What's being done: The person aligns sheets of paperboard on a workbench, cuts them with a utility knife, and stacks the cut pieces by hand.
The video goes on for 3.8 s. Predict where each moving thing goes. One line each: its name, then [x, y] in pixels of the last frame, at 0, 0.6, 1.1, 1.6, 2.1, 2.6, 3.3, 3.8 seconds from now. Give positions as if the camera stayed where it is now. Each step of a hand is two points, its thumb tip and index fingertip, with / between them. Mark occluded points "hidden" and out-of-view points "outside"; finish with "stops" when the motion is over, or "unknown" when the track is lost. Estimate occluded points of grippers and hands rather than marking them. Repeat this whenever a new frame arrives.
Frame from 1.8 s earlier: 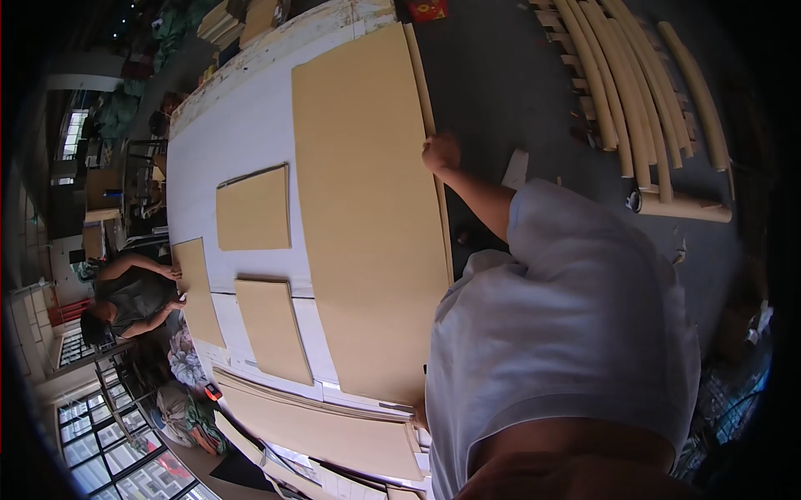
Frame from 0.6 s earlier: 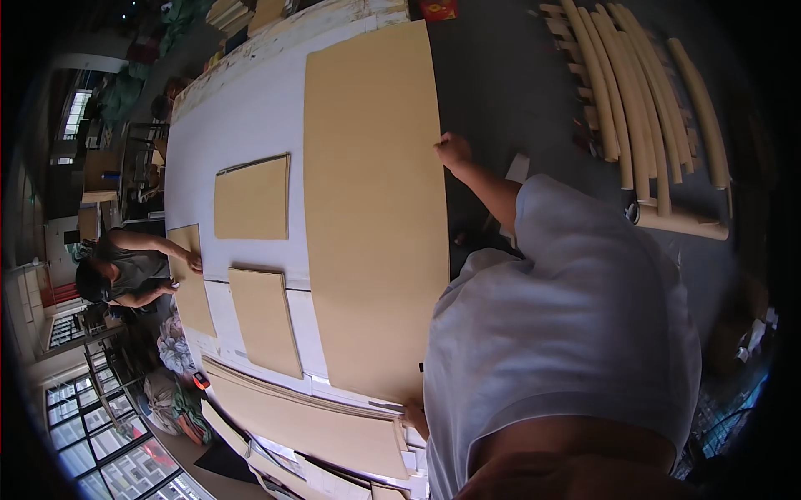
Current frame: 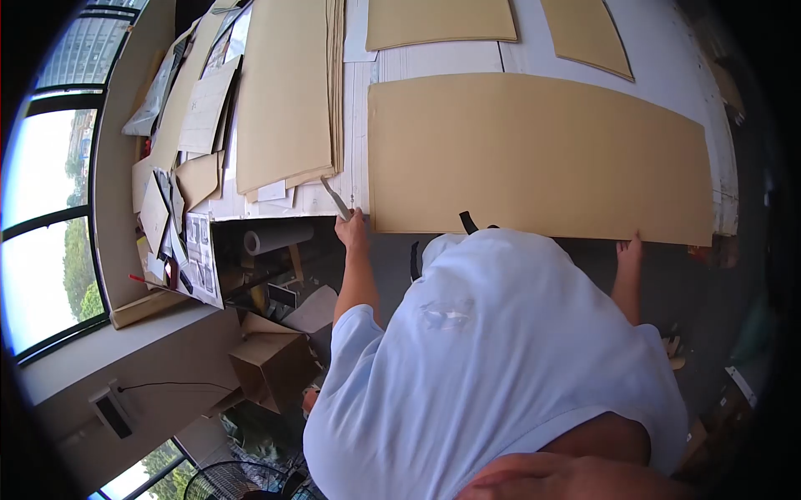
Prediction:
utility knife: [338, 201] [357, 214] [353, 214] [353, 214] [381, 211] [437, 204] [356, 208] [372, 212]
large tan paperboard sheets: [544, 156] [529, 149] [533, 152] stops
left hand: [361, 209]/[357, 211] [376, 222]/[375, 225] [374, 221]/[372, 225] [374, 220]/[371, 222] [382, 222]/[379, 220] [417, 220]/[417, 213] [372, 219]/[372, 223] [375, 218]/[370, 226]

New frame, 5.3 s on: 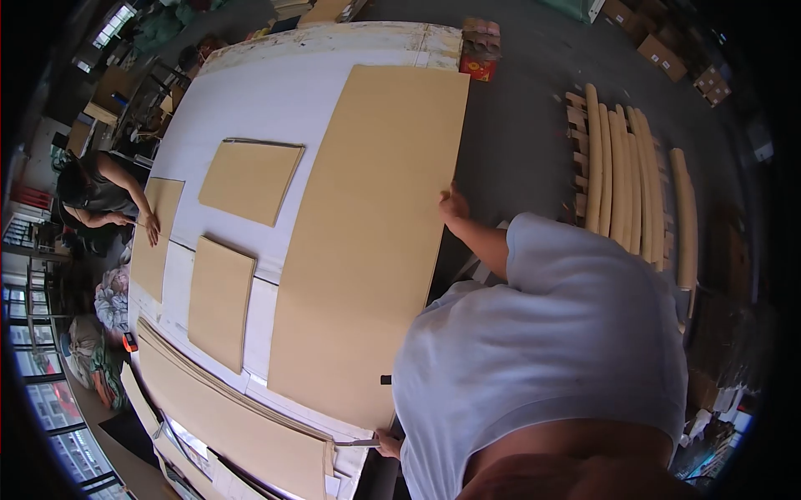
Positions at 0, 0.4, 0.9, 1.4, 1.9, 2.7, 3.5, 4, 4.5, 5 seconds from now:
utility knife: [360, 442] [364, 442] [365, 440] [352, 421] [354, 418] [359, 419] [351, 423] stops
large tan paperboard sheets: [372, 237] [367, 239] [380, 258] [359, 236] [351, 239] [349, 237] [353, 241] [358, 241] [357, 235] [360, 244]
left hand: [378, 429]/[379, 430] [377, 427]/[379, 428] [379, 429]/[382, 429] [368, 413]/[371, 413] [368, 410]/[372, 408] [368, 412]/[373, 409] [363, 413]/[366, 412] stops
right hand: [441, 193]/[449, 182] [444, 189]/[453, 177] [442, 184]/[442, 187] [432, 160]/[432, 162] [423, 191]/[423, 198] [423, 200]/[421, 200] [414, 211]/[415, 215] [412, 217]/[414, 221] [411, 220]/[414, 224] [415, 219]/[424, 226]

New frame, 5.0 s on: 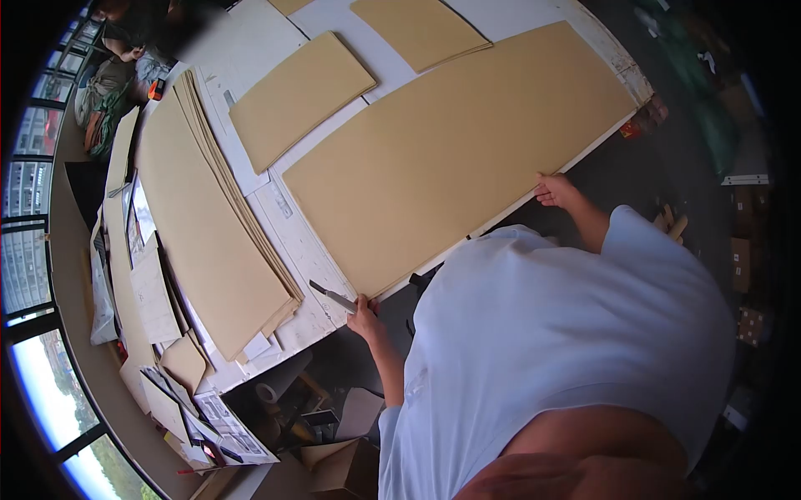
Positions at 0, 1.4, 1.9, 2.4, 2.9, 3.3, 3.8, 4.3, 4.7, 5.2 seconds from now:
utility knife: [337, 299] [377, 112] [380, 105] [378, 108] [482, 259] [424, 291] [399, 322] [271, 219] [181, 167] [230, 126]
large tan paperboard sheets: [463, 152] [512, 111] stops
small tan paperboard sheets: hidden hidden hidden hidden [369, 206] [369, 206] [373, 234] [313, 181] [270, 130] [291, 93]
left hand: [361, 296]/[362, 297] [385, 125]/[372, 117] [392, 118]/[377, 107] [391, 121]/[375, 110] [503, 278]/[481, 266] [437, 273]/[440, 282] [410, 301]/[404, 310] [295, 221]/[282, 232] [200, 172]/[197, 181] [240, 131]/[239, 133]
right hand: [536, 173]/[536, 184] [403, 128]/[401, 123] [406, 125]/[400, 121] [381, 108]/[369, 110] [380, 109]/[370, 111] [360, 105]/[350, 108] [369, 148]/[366, 142] [365, 144]/[363, 139] [361, 100]/[357, 105] [344, 54]/[355, 55]

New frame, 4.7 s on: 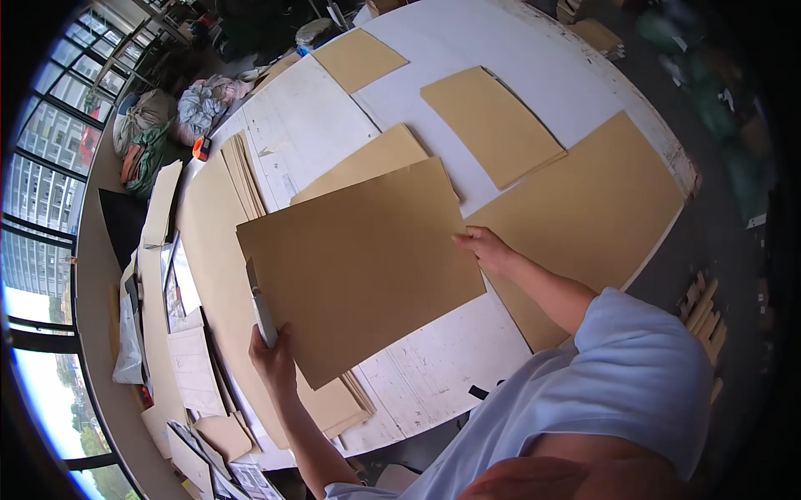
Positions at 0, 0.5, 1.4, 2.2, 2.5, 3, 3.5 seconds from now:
utility knife: [262, 310] [294, 226] [406, 338] [522, 341] [529, 315] [486, 372] [532, 379]
large tan paperboard sheets: [588, 219] [588, 219] [588, 219] [588, 219] [588, 219] [588, 219] [563, 239]
small tan paperboard sheets: [360, 269] [365, 200] [384, 213] stops
left hand: [288, 321]/[283, 327] [306, 233]/[305, 235] [424, 349]/[421, 354] [539, 352]/[528, 352] [543, 331]/[533, 327] [508, 373]/[501, 374] [548, 364]/[543, 365]
right hand: [454, 235]/[447, 237] [421, 159]/[433, 161] [628, 306]/[607, 314] [629, 338]/[620, 343] [629, 357]/[621, 358] [612, 299]/[610, 285] [596, 275]/[587, 266]

